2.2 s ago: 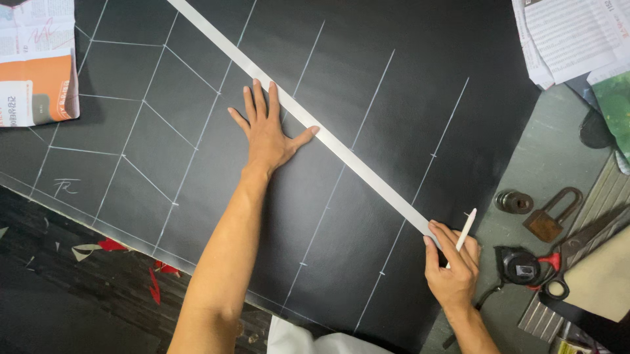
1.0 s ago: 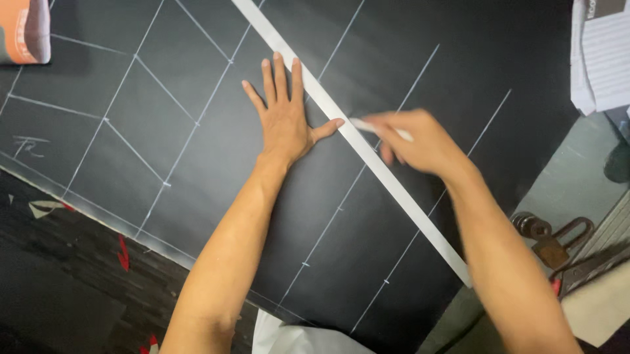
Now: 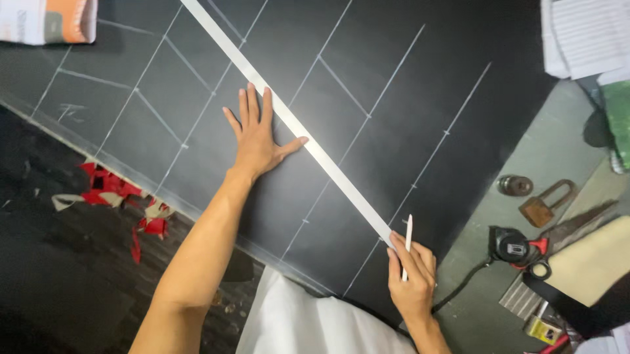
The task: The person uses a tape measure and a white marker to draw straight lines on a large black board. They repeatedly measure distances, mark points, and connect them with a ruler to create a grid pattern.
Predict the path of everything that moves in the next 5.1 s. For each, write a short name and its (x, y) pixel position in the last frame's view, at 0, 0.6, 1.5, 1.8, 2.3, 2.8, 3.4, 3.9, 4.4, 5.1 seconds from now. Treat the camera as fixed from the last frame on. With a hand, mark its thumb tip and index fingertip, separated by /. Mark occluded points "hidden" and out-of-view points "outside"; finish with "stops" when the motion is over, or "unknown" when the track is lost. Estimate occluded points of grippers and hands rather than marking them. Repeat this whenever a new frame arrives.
long white ruler: (273, 100) (273, 107) (270, 108) (272, 110) (273, 112) (266, 115) (262, 108) (257, 126) (253, 136) (249, 133)
white marker pen: (408, 246) (410, 255) (411, 254) (418, 247) (368, 194) (356, 173) (364, 181) (378, 262) (374, 272) (376, 271)
left hand: (307, 145)/(264, 91) (305, 149)/(264, 94) (304, 150)/(261, 96) (304, 151)/(261, 98) (303, 151)/(258, 98) (301, 152)/(252, 100) (300, 155)/(253, 101) (292, 174)/(251, 121) (290, 184)/(248, 129) (290, 184)/(247, 130)
right hand: (391, 252)/(395, 235) (392, 259)/(395, 245) (393, 259)/(396, 244) (395, 254)/(402, 235) (369, 196)/(362, 181) (348, 172)/(339, 164) (359, 188)/(352, 174) (355, 273)/(360, 254) (354, 279)/(358, 262) (356, 277)/(359, 261)

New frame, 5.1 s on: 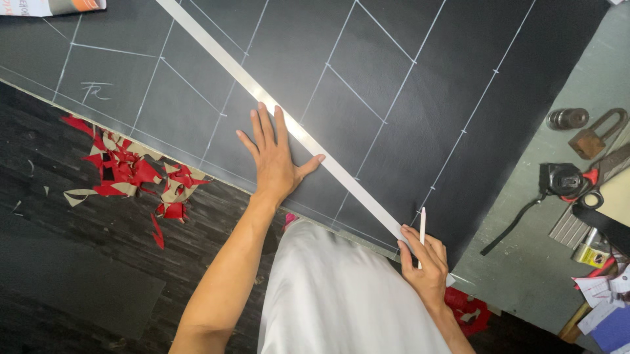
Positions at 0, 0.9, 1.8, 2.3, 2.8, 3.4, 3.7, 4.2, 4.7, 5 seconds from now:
long white ruler: (276, 111) (273, 106) (271, 111) (270, 113) (275, 119) (288, 110) (308, 107) (318, 91) (244, 135) (237, 133)
white marker pen: (421, 236) (421, 235) (382, 195) (360, 171) (387, 197) (408, 211) (446, 216) (523, 182) (414, 130) (412, 129)
left hand: (325, 161)/(273, 109) (325, 161)/(274, 110) (325, 162)/(270, 113) (326, 166)/(269, 117) (330, 172)/(277, 125) (311, 153)/(304, 117) (317, 132)/(329, 119) (319, 101)/(319, 88) (237, 143)/(233, 127) (234, 141)/(228, 126)
right hand: (401, 243)/(404, 228) (400, 244)/(403, 229) (387, 202)/(379, 184) (364, 176)/(349, 162) (394, 208)/(375, 192) (394, 238)/(399, 221) (426, 245)/(434, 232) (496, 199)/(503, 196) (397, 155)/(399, 135) (398, 150)/(398, 133)

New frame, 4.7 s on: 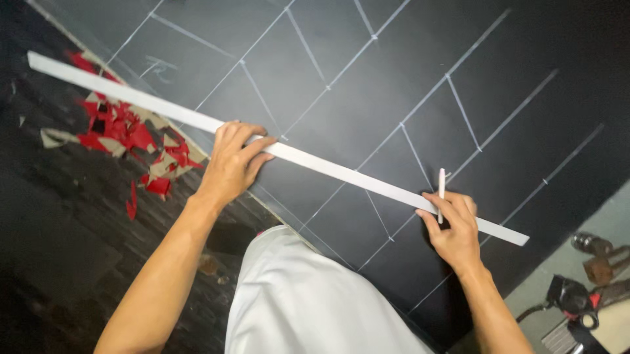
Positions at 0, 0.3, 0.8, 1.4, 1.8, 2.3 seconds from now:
white marker pen: (441, 195) (440, 193) (438, 195) (439, 193) (441, 193) (399, 182)
left hand: (270, 156)/(272, 140) (268, 153)/(267, 138) (267, 148)/(268, 133) (269, 147)/(269, 133) (269, 148)/(271, 134) (318, 173)/(272, 147)
right hand: (418, 212)/(426, 194) (420, 208)/(425, 193) (420, 210)/(424, 194) (421, 211)/(425, 195) (422, 211)/(426, 197) (404, 194)/(403, 168)

